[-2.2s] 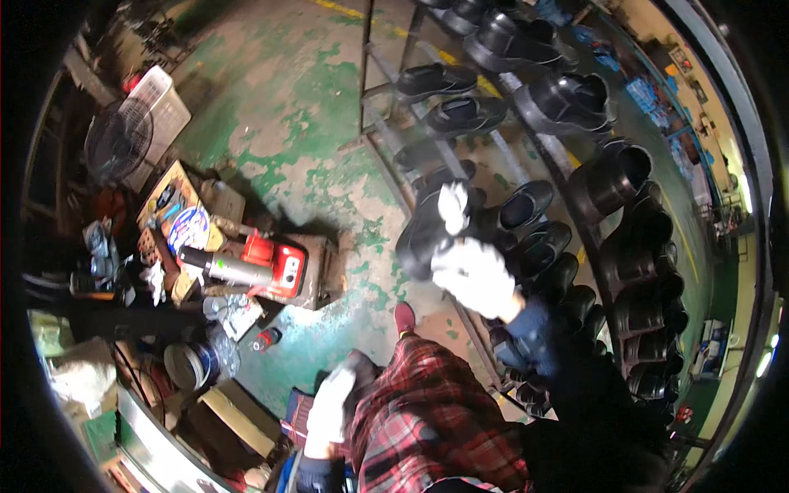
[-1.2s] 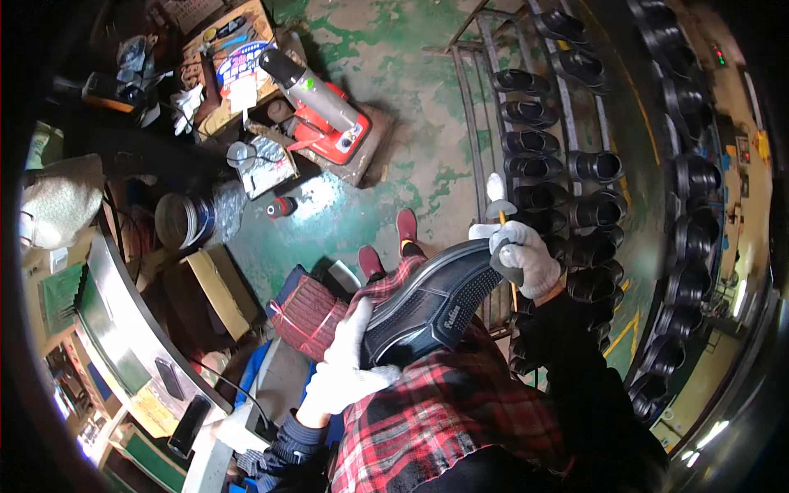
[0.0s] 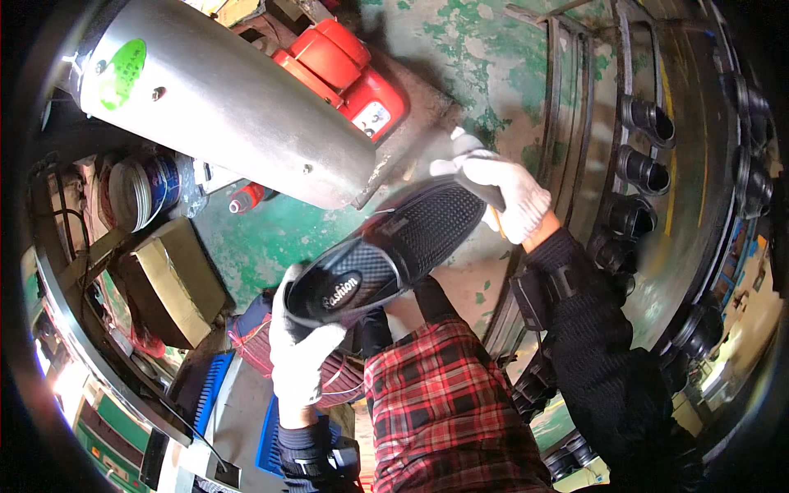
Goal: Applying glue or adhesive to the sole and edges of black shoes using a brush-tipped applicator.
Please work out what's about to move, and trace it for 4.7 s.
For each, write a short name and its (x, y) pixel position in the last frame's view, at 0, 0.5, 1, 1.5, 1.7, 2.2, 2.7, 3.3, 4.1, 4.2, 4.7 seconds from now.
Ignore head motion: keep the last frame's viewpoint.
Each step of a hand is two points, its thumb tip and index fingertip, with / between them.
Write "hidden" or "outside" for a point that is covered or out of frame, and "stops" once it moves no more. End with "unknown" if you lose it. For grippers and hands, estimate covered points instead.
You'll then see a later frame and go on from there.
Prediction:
black slip-on shoe: (388, 253) (412, 266) (422, 226) (382, 360) (386, 436) outside outside outside outside outside outside
wooden applicator stick with white cloth tip: (475, 166) (520, 202) (531, 169) (505, 248) (533, 363) hidden hidden outside outside outside outside
small gray abrasive pad: (483, 191) (525, 226) (538, 174) (511, 307) (527, 402) outside outside outside outside outside outside
left hand: (341, 330)/(296, 269) (306, 277)/(326, 287) (321, 245)/(353, 273) (241, 381)/(271, 394) (258, 467)/(294, 437) outside outside outside outside outside outside
right hand: (474, 170)/(457, 164) (518, 197)/(500, 191) (521, 141)/(503, 138) (502, 277)/(484, 259) (533, 383)/(504, 363) outside unknown

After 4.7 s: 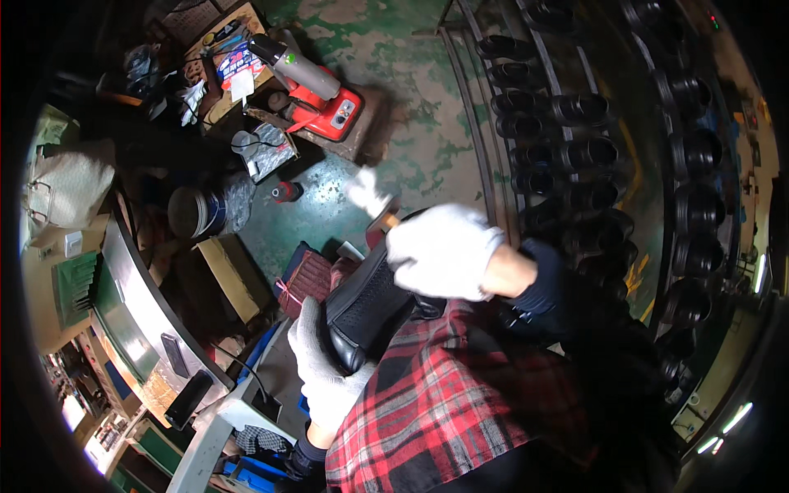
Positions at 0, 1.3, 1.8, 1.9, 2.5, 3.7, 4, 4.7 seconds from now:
black slip-on shoe: (376, 299) (356, 269) (348, 230) (342, 227) (376, 183) (566, 76) stops
black slip-on shoe: (549, 16) (549, 16) (549, 16) (549, 16) (549, 16) (557, 21) (522, 32) (414, 260)
wooden applicator stick with white cloth tip: (392, 222) (385, 190) (514, 110) (520, 123) (547, 177) (570, 194) (574, 197) (470, 179)
small gray abrasive pad: (401, 263) (376, 249) (481, 143) (487, 154) (520, 199) hidden hidden (479, 188)
left hand: (370, 349)/(306, 298) (320, 333)/(350, 312) (325, 350)/(305, 278) (326, 345)/(298, 277) (317, 280)/(298, 220) (541, 18)/(517, 13) (472, 46)/(468, 44) (364, 314)/(359, 268)
right hand: (405, 273)/(408, 261) (347, 280)/(349, 258) (469, 155)/(473, 135) (477, 163)/(479, 144) (509, 207)/(512, 196) (553, 204)/(551, 206) (547, 209)/(545, 208) (475, 169)/(453, 169)

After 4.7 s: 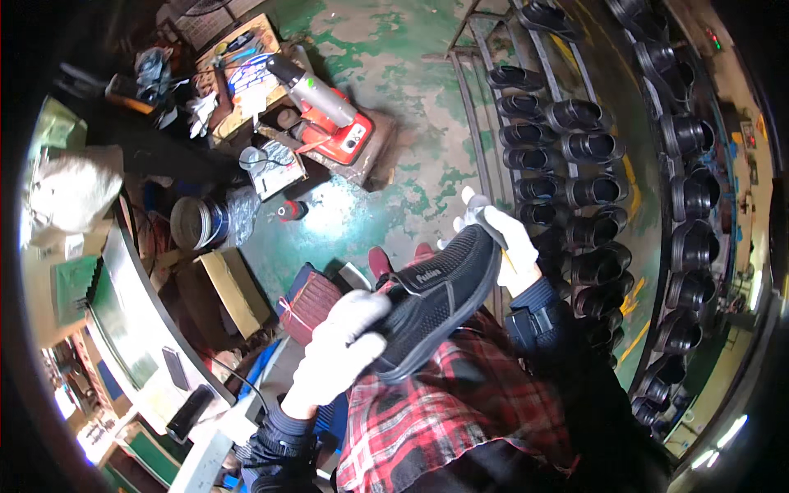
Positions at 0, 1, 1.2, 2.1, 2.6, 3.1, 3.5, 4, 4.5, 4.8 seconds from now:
black slip-on shoe: (432, 299) (437, 368) (442, 379) (437, 360) (438, 357) (434, 332) (428, 333) (414, 327) (413, 355) (394, 374)
wooden applicator stick with white cloth tip: (483, 219) (427, 298) (407, 351) (439, 278) (432, 267) (479, 171) (479, 227) (486, 199) (472, 228) (394, 334)
small gray abrasive pad: (491, 228) hidden hidden (451, 317) (448, 300) (487, 218) (487, 254) (492, 247) (466, 290) (456, 307)
left hand: (384, 349)/(378, 304) (425, 408)/(428, 372) (423, 399)/(421, 365) (429, 415)/(433, 375) (424, 423)/(424, 382) (401, 414)/(409, 370) (379, 370)/(367, 327) (372, 383)/(323, 334) (397, 400)/(333, 361) (410, 403)/(341, 365)
right hand: (488, 210)/(467, 208) (432, 359)/(435, 340) (443, 378)/(442, 356) (439, 348)/(441, 326) (440, 330)/(440, 308) (472, 203)/(457, 199) (472, 236)/(476, 236) (482, 237)/(468, 229) (465, 293)/(456, 284) (422, 375)/(424, 356)

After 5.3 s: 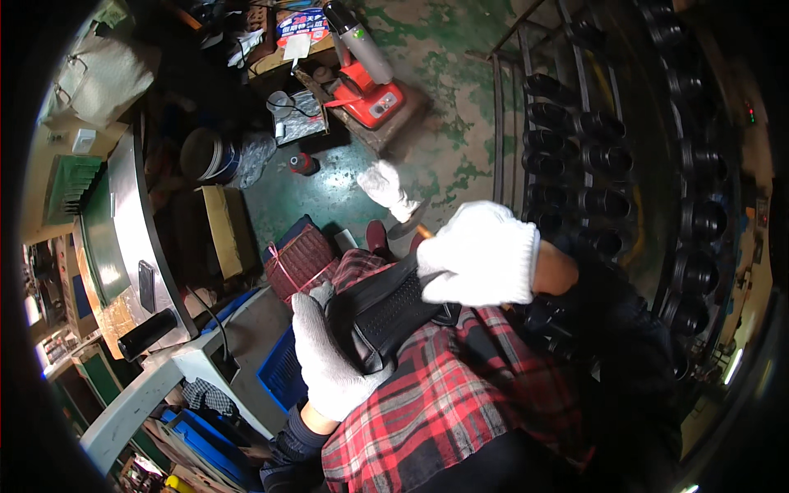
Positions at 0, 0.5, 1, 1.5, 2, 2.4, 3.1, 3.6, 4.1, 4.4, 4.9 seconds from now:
black slip-on shoe: (388, 308) (360, 323) (393, 287) (376, 290) (369, 282) (365, 281) (335, 292) (357, 208) (364, 184) (402, 179) (577, 72)
wooden applicator stick with white cloth tip: (423, 230) (366, 280) (558, 143) (495, 173) (504, 192) (510, 170) (426, 222) (518, 188) (461, 189) (548, 195) (556, 230)
small gray abrasive pad: (432, 280) (496, 225) (548, 178) (435, 192) (444, 206) (413, 224) (346, 260) (447, 211) (394, 223) (493, 196) hidden
left hand: (394, 359)/(294, 291) (394, 358)/(279, 299) (373, 364)/(256, 302) (354, 344)/(246, 281) (345, 340)/(247, 266) (350, 341)/(251, 261) (347, 337)/(254, 250) (288, 253)/(323, 237) (309, 214)/(304, 242) (335, 196)/(348, 213) (542, 80)/(545, 78)
right hand: (423, 300)/(429, 282) (389, 322)/(401, 304) (550, 149)/(534, 147) (428, 197)/(437, 183) (438, 218)/(446, 202) (443, 204)/(442, 185) (344, 284)/(342, 247) (428, 215)/(425, 198) (386, 232)/(393, 209) (480, 197)/(489, 186) (513, 222)/(516, 214)

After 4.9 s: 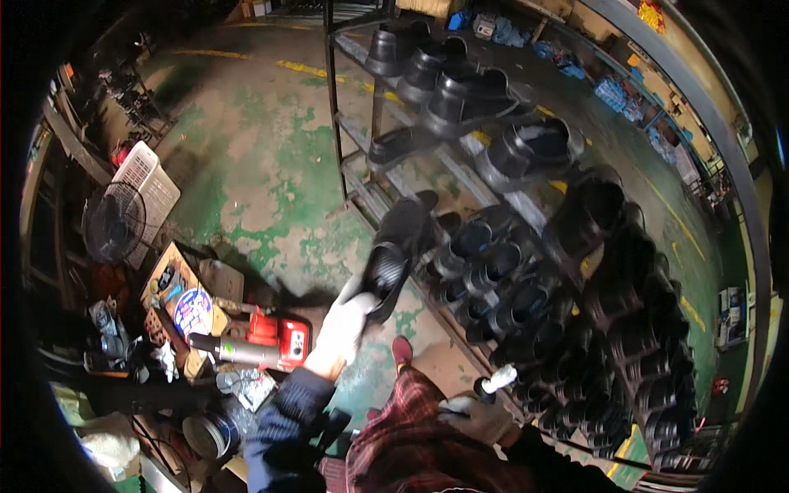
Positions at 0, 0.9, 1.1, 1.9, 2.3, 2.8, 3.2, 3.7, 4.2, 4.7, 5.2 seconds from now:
black slip-on shoe: (394, 256) (438, 211) stops
black slip-on shoe: (404, 145) (389, 168) (357, 233) outside outside outside outside outside outside stops
wooden applicator stick with white cloth tip: (483, 392) (525, 361) (526, 358) (406, 436) (402, 437) outside outside outside (346, 470) outside outside
small gray abrasive pad: hidden hidden hidden (416, 447) (407, 464) outside outside outside outside outside outside
left hand: (371, 301)/(376, 280) (372, 187)/(372, 182) (331, 288)/(328, 266) outside outside outside outside outside outside stops
right hand: (441, 421)/(442, 409) (482, 384)/(485, 380) (476, 389)/(476, 390) (411, 429)/(399, 435) (399, 465)/(395, 460) outside outside outside outside outside outside

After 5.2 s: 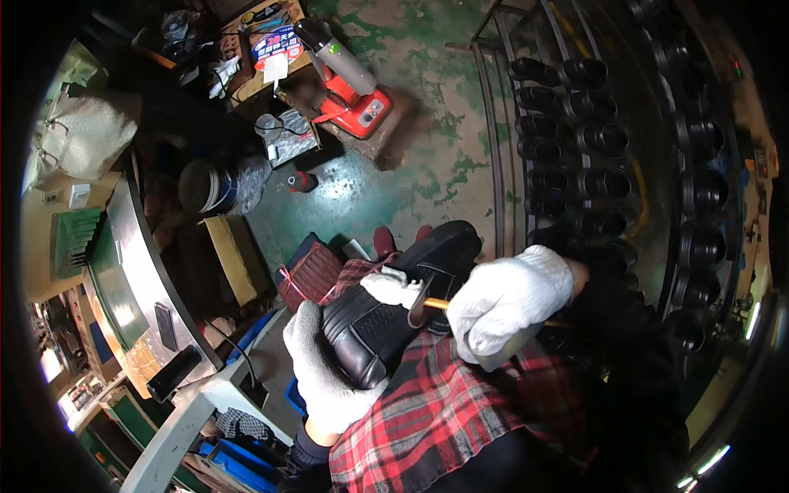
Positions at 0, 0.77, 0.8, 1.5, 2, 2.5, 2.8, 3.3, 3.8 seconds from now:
black slip-on shoe: (397, 304) (391, 306) (391, 305) (395, 298) (395, 303) (399, 303) (402, 296) (418, 287) (420, 295)
wooden applicator stick with white cloth tip: (438, 303) (473, 266) (470, 268) (525, 193) (502, 227) (516, 261) (561, 193) (503, 227) (486, 229)
small gray abrasive pad: (508, 345) (522, 312) (514, 309) (531, 251) (541, 293) (563, 303) (569, 232) hidden hidden
left hand: (385, 371)/(307, 310) (379, 375)/(289, 320) (376, 373)/(289, 319) (341, 374)/(291, 315) (350, 374)/(291, 322) (374, 361)/(290, 326) (357, 368)/(297, 311) (324, 332)/(319, 304) (360, 325)/(359, 288)
right hand: (490, 344)/(480, 344) (512, 298)/(503, 300) (507, 304)/(499, 304) (519, 238)/(507, 236) (517, 287)/(507, 283) (539, 289)/(533, 295) (567, 202)/(551, 205) (483, 188)/(467, 198) (462, 197)/(449, 208)

